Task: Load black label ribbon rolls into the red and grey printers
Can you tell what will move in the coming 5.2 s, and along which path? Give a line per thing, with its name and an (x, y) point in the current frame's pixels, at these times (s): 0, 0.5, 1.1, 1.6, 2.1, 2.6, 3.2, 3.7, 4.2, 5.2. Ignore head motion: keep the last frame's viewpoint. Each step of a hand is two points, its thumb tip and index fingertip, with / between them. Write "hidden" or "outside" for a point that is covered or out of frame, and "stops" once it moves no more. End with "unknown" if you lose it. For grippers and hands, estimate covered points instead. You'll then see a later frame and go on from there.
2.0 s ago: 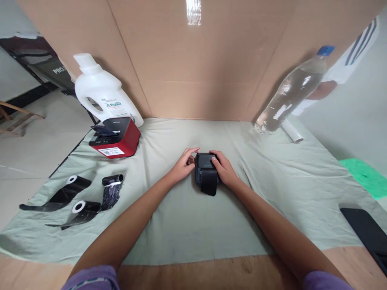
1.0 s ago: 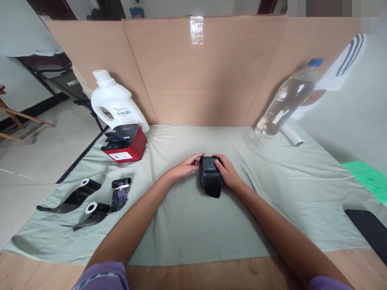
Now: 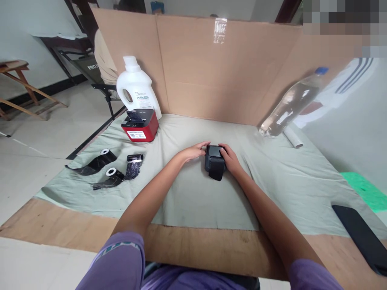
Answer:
black label ribbon roll: (216, 169) (216, 169) (216, 169) (216, 169) (217, 160) (221, 154) (91, 157) (98, 173) (101, 171) (101, 171)
black label ribbon roll: (106, 157) (106, 157) (106, 157) (106, 157) (106, 157) (106, 157) (106, 157) (106, 157) (105, 156) (216, 161)
left hand: (205, 155)/(212, 143) (204, 155)/(211, 142) (207, 149)/(209, 141) (208, 141)/(205, 140) (212, 150)/(211, 148) (214, 148)/(215, 146) (86, 136)/(89, 141) (109, 168)/(106, 163) (111, 155)/(108, 149) (220, 170)/(207, 155)
right hand: (220, 148)/(217, 146) (221, 148)/(217, 145) (226, 148)/(223, 141) (226, 149)/(227, 139) (226, 149)/(226, 140) (231, 149)/(230, 141) (235, 146)/(233, 142) (234, 147)/(231, 143) (234, 147)/(231, 143) (219, 149)/(217, 143)

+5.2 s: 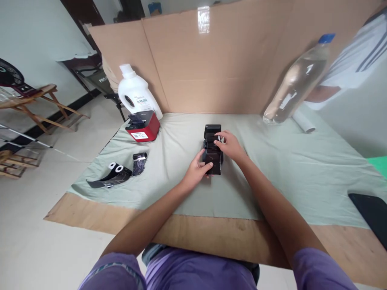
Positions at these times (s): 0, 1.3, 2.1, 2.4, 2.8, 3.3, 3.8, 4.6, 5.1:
small grey printer: (212, 149) (212, 149) (212, 149) (211, 151) (212, 152) (212, 152) (213, 152) (285, 138) (293, 140)
black label ribbon roll: (212, 153) (212, 150) (212, 156) (212, 159) (213, 160) (213, 160) (214, 159) (288, 145) (298, 146)
left hand: (214, 161)/(204, 148) (215, 165)/(210, 154) (215, 166)/(215, 160) (215, 168)/(217, 167) (212, 167)/(216, 168) (206, 149)/(206, 139) (207, 148)/(208, 145) (284, 132)/(280, 135) (293, 133)/(288, 135)
right hand: (215, 141)/(213, 136) (215, 142)/(214, 138) (215, 141)/(219, 133) (215, 140)/(221, 137) (216, 145)/(221, 141) (219, 148)/(223, 137) (221, 146)/(220, 142) (322, 130)/(296, 130) (333, 134)/(310, 131)

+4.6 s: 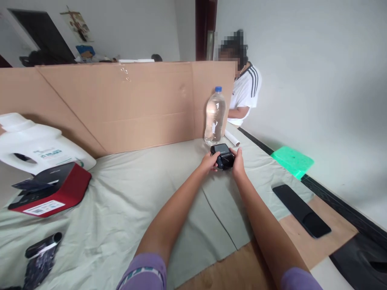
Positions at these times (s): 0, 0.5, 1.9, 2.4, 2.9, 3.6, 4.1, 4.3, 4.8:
red printer with black lid: (53, 190) (53, 190) (63, 184) (153, 190) (157, 191) stops
black label ribbon roll: hidden hidden hidden (138, 187) (146, 191) stops
left hand: (219, 152)/(219, 155) (226, 151)/(225, 152) (43, 187)/(52, 177) (135, 201)/(132, 182) (141, 204)/(137, 184) (140, 211)/(138, 202) (142, 211)/(142, 204) (143, 212)/(145, 203) (143, 208)/(144, 205)
right hand: (240, 146)/(227, 148) (247, 148)/(236, 146) (46, 206)/(85, 164) (151, 214)/(166, 176) (156, 215)/(171, 179) stops

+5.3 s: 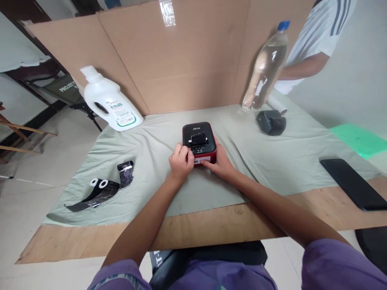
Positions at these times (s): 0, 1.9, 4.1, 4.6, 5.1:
black label ribbon roll: (198, 139) (198, 139) (105, 163) stops
left hand: (189, 152)/(190, 154) (175, 149)/(175, 146) (107, 160)/(102, 157) (106, 163)/(108, 156) (90, 168)/(82, 165)

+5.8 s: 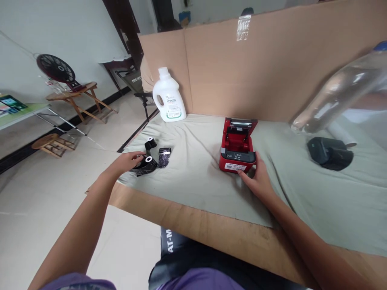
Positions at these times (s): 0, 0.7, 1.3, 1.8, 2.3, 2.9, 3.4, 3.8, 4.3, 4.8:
red printer with black lid: (238, 151) (245, 149) (245, 149) (245, 149) (245, 149) (245, 149) (245, 149) (245, 149) (245, 149) (244, 144)
black label ribbon roll: (140, 162) (215, 133) (241, 126) (239, 132) (242, 137) (239, 141) (239, 148) (238, 157) (239, 156) (242, 157)
left hand: (143, 158)/(145, 156) (204, 133)/(211, 121) (242, 132)/(235, 114) (239, 132)/(231, 140) (242, 137)/(236, 142) (234, 129)/(228, 124) (235, 138)/(231, 135) (237, 161)/(234, 148) (238, 162)/(234, 143) (241, 164)/(235, 145)
right hand: (239, 169)/(251, 151) (230, 134)/(225, 131) (248, 127)/(244, 129) (246, 127)/(251, 137) (246, 132)/(242, 135) (239, 138)/(242, 143) (239, 144)/(235, 144) (240, 146)/(235, 143) (241, 145)/(239, 144) (251, 131)/(248, 126)

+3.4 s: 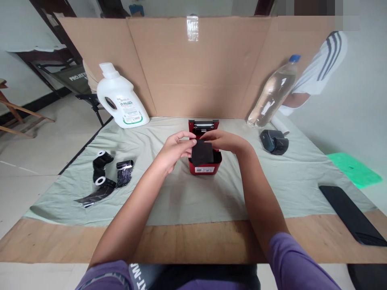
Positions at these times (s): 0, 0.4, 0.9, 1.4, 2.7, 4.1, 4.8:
red printer with black lid: (205, 155) (205, 155) (205, 155) (205, 147) (202, 152) (127, 129) (130, 131)
black label ribbon roll: (203, 151) (205, 158) (206, 158) (208, 159) (205, 159) hidden hidden
left hand: (198, 141)/(194, 138) (204, 164)/(201, 150) (205, 165)/(200, 145) (208, 166)/(201, 147) (191, 151)/(189, 153) (104, 122)/(109, 117) (198, 196)/(203, 179)
right hand: (203, 146)/(200, 146) (206, 146)/(202, 144) (207, 146)/(205, 144) (213, 131)/(211, 126) (219, 149)/(216, 138) (147, 137)/(147, 127) unknown

